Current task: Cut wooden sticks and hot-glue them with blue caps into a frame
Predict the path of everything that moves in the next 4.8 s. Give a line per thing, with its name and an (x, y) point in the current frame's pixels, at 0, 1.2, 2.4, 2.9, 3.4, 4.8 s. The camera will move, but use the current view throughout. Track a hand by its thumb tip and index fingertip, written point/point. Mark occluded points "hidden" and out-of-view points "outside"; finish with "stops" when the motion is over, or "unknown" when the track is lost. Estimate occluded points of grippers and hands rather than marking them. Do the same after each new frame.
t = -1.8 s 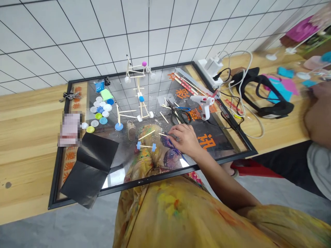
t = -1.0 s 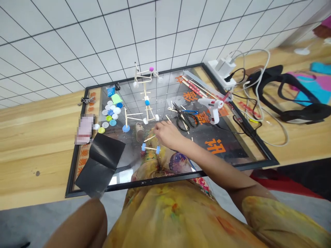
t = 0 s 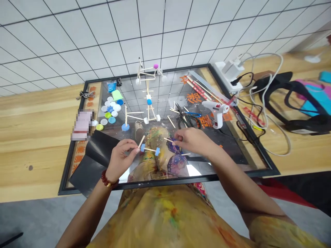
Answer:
white hot glue gun: (217, 110) (217, 110) (217, 110) (217, 110) (218, 108) (171, 137)
short wooden stick: (141, 143) (152, 135) (149, 129) (143, 144) (139, 144) (149, 137)
short wooden stick: (171, 141) (155, 138) (167, 133) (165, 136) stops
left hand: (139, 148)/(139, 150) (154, 142)/(153, 142) (149, 135)/(149, 137) (140, 148)/(141, 146) (144, 151)/(140, 138) (152, 146)/(152, 140)
right hand: (175, 140)/(177, 141) (154, 141)/(157, 138) (162, 134)/(168, 137) (203, 126)/(205, 125) (211, 112)/(214, 113) (173, 144)/(177, 145)

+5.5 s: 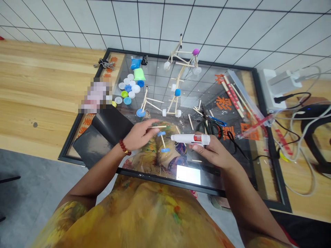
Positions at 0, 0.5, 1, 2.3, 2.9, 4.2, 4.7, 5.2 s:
white hot glue gun: (192, 139) (199, 139) (205, 137) (196, 144) (203, 134) (188, 136) stops
stick axle with two blue caps: (163, 142) (163, 142) (165, 137) (168, 146) (169, 147) stops
short wooden stick: (158, 127) (156, 129) hidden (149, 127) stops
left hand: (158, 130)/(160, 122) (150, 132)/(161, 126) (161, 137)/(164, 137) (164, 147)/(168, 137) (166, 147)/(169, 140) (166, 148)/(171, 129) stops
right hand: (192, 147)/(192, 149) (198, 147)/(196, 148) (203, 145)/(199, 146) (196, 152)/(196, 153) (201, 142)/(206, 144) (190, 144)/(192, 144) stops

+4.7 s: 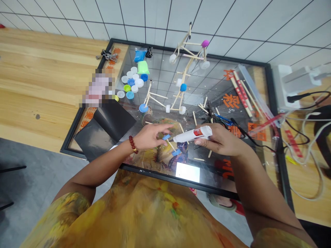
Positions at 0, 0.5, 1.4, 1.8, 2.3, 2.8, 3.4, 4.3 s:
left hand: (168, 145)/(174, 126) (168, 145)/(174, 125) (167, 143)/(174, 125) (168, 146)/(169, 135) (169, 146)/(172, 136) (168, 144)/(175, 124) stops

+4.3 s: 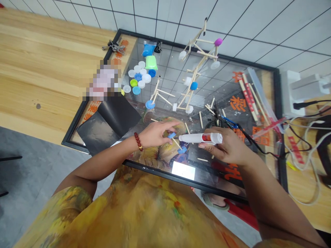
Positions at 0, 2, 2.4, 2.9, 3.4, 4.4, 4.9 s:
left hand: (172, 143)/(181, 123) (172, 143)/(180, 123) (172, 143)/(181, 123) (172, 144)/(181, 124) (172, 144)/(181, 124) (172, 144)/(176, 130) (168, 146)/(172, 127)

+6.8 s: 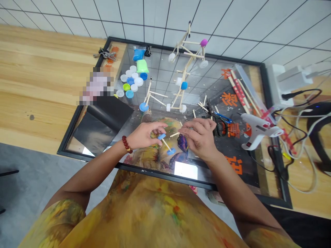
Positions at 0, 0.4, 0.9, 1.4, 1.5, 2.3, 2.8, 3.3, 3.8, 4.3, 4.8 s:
short wooden stick: (177, 134) (175, 134) (191, 134) (176, 131) stops
right hand: (186, 132)/(177, 132) (182, 135)/(174, 134) (192, 134)/(186, 133) (176, 131)/(173, 131) (175, 131)/(173, 131) (173, 133)/(172, 132) (172, 133)/(175, 124) (174, 131)/(174, 125) (176, 130)/(175, 129) stops

